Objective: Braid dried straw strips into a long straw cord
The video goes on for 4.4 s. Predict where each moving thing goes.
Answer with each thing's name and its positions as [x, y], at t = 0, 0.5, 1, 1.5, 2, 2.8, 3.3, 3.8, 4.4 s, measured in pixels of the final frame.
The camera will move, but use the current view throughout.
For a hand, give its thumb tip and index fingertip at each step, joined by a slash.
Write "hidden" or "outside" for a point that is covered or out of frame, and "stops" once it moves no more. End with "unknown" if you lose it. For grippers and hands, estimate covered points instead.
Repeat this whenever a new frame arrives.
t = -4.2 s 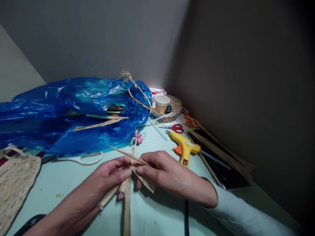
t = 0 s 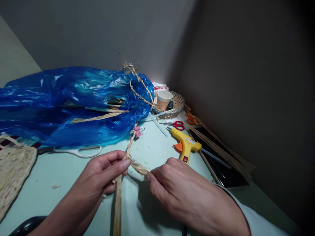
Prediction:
braided straw cord: [128, 149] [129, 150] [128, 151] [127, 151] [130, 153] [131, 153] [133, 153] [133, 151] [136, 151]
dried straw strip: [140, 169] [140, 169] [138, 171] [160, 207] [162, 214] [166, 225] [162, 220] [157, 214] [190, 226]
left hand: [135, 164]/[131, 164] [134, 158]/[134, 159] [135, 161]/[131, 169] [136, 161]/[133, 170] [143, 172]/[131, 173] [146, 172]/[133, 173] [142, 166]/[135, 173] [142, 164]/[135, 170] [137, 162]/[138, 168]
right hand: [151, 180]/[167, 199] [150, 178]/[167, 196] [142, 171]/[166, 192] [137, 172]/[141, 177] [142, 178]/[136, 188] [138, 172]/[140, 177] [138, 182]/[136, 188] [134, 171]/[138, 175] [146, 173]/[147, 179]

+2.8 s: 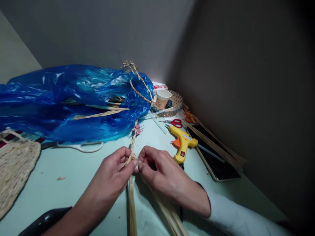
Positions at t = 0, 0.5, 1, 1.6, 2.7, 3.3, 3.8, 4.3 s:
braided straw cord: [132, 147] [134, 147] [134, 146] [137, 146] [139, 147] [135, 149] [130, 151] [133, 150]
dried straw strip: [165, 210] [161, 205] [156, 201] [186, 210] hidden hidden hidden hidden
left hand: [146, 164]/[135, 165] [142, 158]/[136, 165] [143, 156]/[136, 163] [138, 156]/[138, 162] [142, 164]/[138, 169] [135, 168]/[139, 168] [138, 171]/[140, 167] [138, 165]/[142, 161]
right hand: [139, 164]/[141, 169] [139, 173]/[137, 179] [135, 163]/[139, 167] [147, 166]/[147, 171] [144, 174]/[143, 179] [134, 181]/[128, 179] [121, 191]/[122, 182] [126, 176]/[127, 167]

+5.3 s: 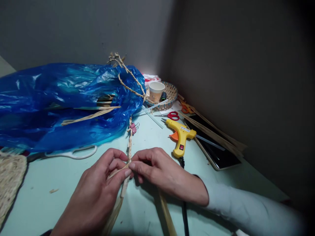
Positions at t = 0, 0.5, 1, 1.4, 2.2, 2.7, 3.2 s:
left hand: [133, 162]/[128, 161] [124, 180]/[129, 176] [141, 197]/[136, 180] [141, 163]/[139, 168] [141, 168]/[141, 168] [135, 166]/[137, 168] [135, 166]/[132, 162]
right hand: [131, 165]/[136, 180] [131, 165]/[132, 181] [131, 168]/[134, 183] [134, 167]/[132, 184] [138, 183]/[137, 187] [139, 156]/[136, 154] [134, 170]/[128, 164]

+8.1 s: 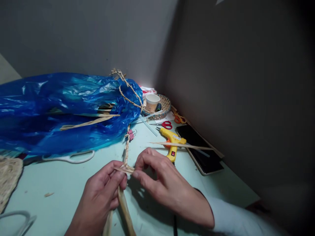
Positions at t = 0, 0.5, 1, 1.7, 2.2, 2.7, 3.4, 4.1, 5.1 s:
braided straw cord: [127, 153] [126, 152] [128, 153] [131, 154] [129, 155] [130, 155] [127, 155] [125, 159] [129, 161]
dried straw strip: [127, 171] [135, 172] [137, 172] [136, 173] [131, 175] hidden hidden hidden hidden
left hand: [129, 167]/[126, 174] [130, 166]/[127, 171] [133, 168]/[129, 168] [135, 169]/[131, 171] [134, 169]/[130, 168] [136, 172]/[132, 165] [131, 169]/[126, 181] [117, 179]/[123, 181] [131, 177]/[130, 172]
right hand: [135, 173]/[139, 176] [143, 174]/[143, 177] [143, 173]/[135, 170] [145, 176]/[138, 179] [134, 177]/[134, 182] [136, 171]/[136, 176] [133, 173]/[130, 188] [126, 174]/[126, 183] [131, 176]/[128, 190]

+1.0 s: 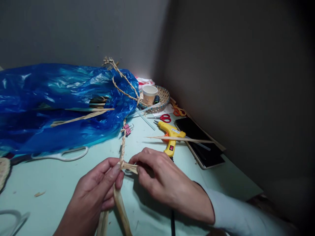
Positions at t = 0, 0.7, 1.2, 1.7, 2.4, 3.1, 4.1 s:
braided straw cord: [123, 149] [125, 150] [124, 151] [124, 151] [121, 152] [119, 155] [122, 159]
dried straw strip: [132, 168] [131, 169] [126, 172] hidden hidden hidden hidden
left hand: [127, 165]/[124, 164] [129, 167]/[127, 167] [127, 167]/[126, 164] [130, 170]/[128, 162] [125, 166]/[121, 178] [110, 177]/[119, 178] [124, 175]/[124, 169]
right hand: [139, 170]/[130, 167] [141, 173]/[134, 176] [128, 174]/[130, 179] [131, 168]/[131, 173] [127, 171]/[125, 186] [120, 171]/[121, 181] [124, 174]/[121, 189]

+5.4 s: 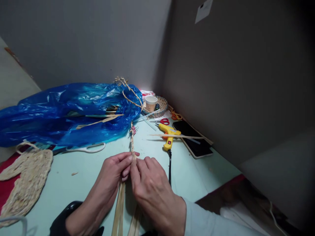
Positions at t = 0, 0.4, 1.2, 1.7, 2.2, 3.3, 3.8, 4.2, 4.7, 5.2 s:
left hand: [138, 157]/[139, 157] [138, 157]/[138, 153] [135, 157]/[131, 157] [132, 158]/[130, 161] [137, 177]/[140, 163] [139, 159]/[137, 163] [140, 161]/[138, 160] [136, 161]/[135, 157] [135, 160]/[129, 157] [135, 160]/[131, 167]
right hand: [139, 174]/[132, 165] [141, 154]/[139, 149] [134, 159]/[136, 163] [136, 157]/[137, 162] [133, 154]/[135, 160] [142, 161]/[143, 165] [135, 171]/[135, 172] [140, 160]/[138, 154] [132, 161]/[134, 173] [134, 160]/[131, 169]

